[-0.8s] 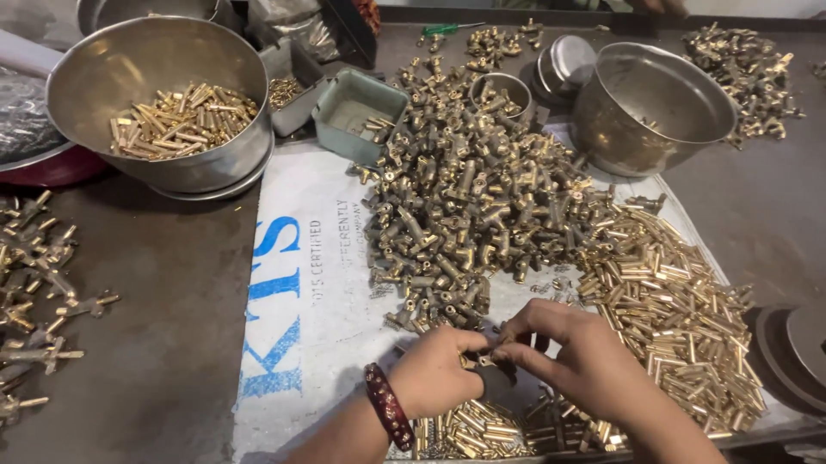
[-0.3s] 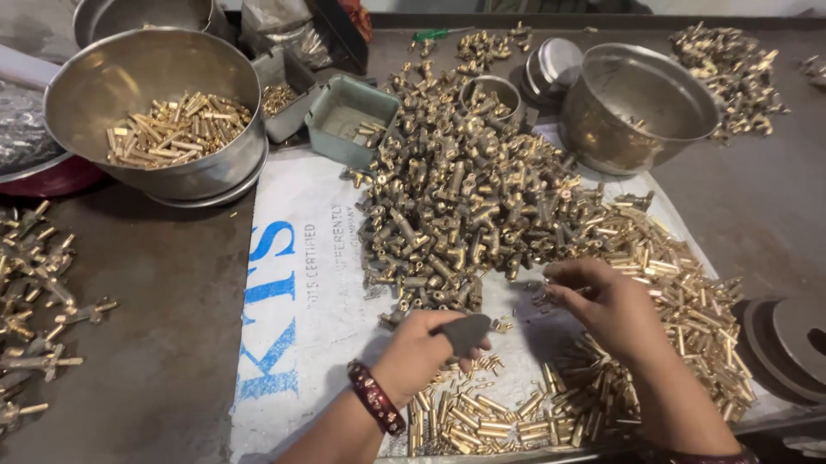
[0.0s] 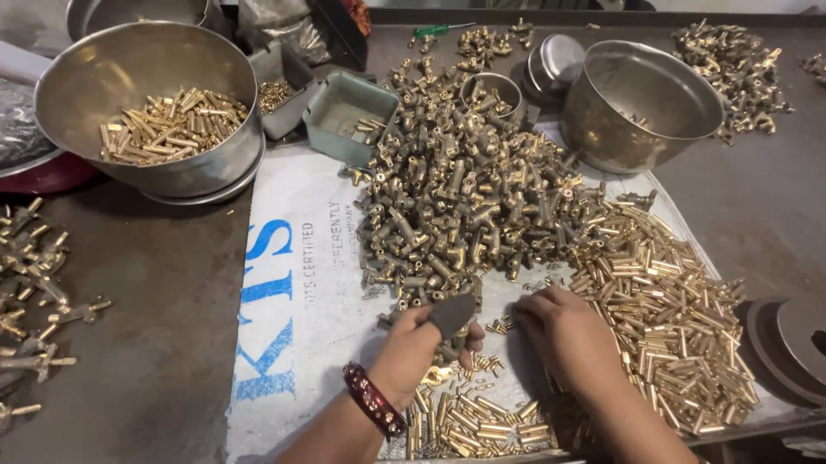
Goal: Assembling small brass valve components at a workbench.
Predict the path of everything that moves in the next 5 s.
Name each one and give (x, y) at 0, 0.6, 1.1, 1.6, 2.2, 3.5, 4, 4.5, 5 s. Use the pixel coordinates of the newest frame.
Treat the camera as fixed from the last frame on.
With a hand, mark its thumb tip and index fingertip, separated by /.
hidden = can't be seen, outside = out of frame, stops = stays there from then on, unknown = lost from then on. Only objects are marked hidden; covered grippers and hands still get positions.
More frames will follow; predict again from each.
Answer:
brass valve body: (452, 345) (454, 343) (468, 347) (298, 351) (70, 356) stops
brass valve body: hidden hidden hidden hidden hidden (373, 343) (397, 346) (468, 432) (411, 309)
left hand: (455, 314)/(476, 315) (449, 312)/(467, 313) (460, 332)/(476, 325) (106, 272)/(88, 246) (359, 287)/(357, 258) (360, 337)/(381, 300) (404, 360)/(411, 326) outside/(500, 443) (411, 339)/(421, 293)
right hand: (522, 322)/(518, 307) (475, 346)/(479, 327) (485, 365)/(495, 352) (559, 360)/(560, 348) (531, 362)/(530, 346) outside (555, 385)/(543, 353) (531, 457)/(509, 432) (557, 345)/(549, 322)

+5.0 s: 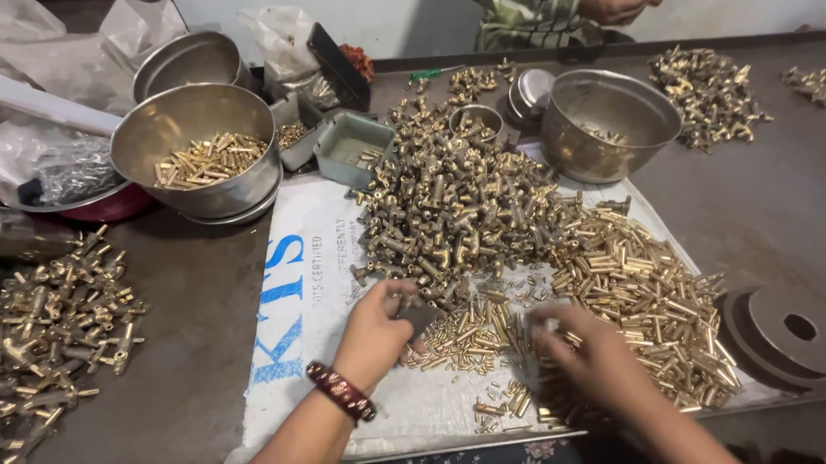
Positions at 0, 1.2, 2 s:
brass valve body: (405, 307) (469, 331) (468, 334)
left hand: (404, 332)/(414, 293) (481, 343)/(481, 325) (468, 352)/(478, 328)
right hand: (538, 337)/(532, 317) (532, 271)/(529, 268) (491, 300)/(497, 295)

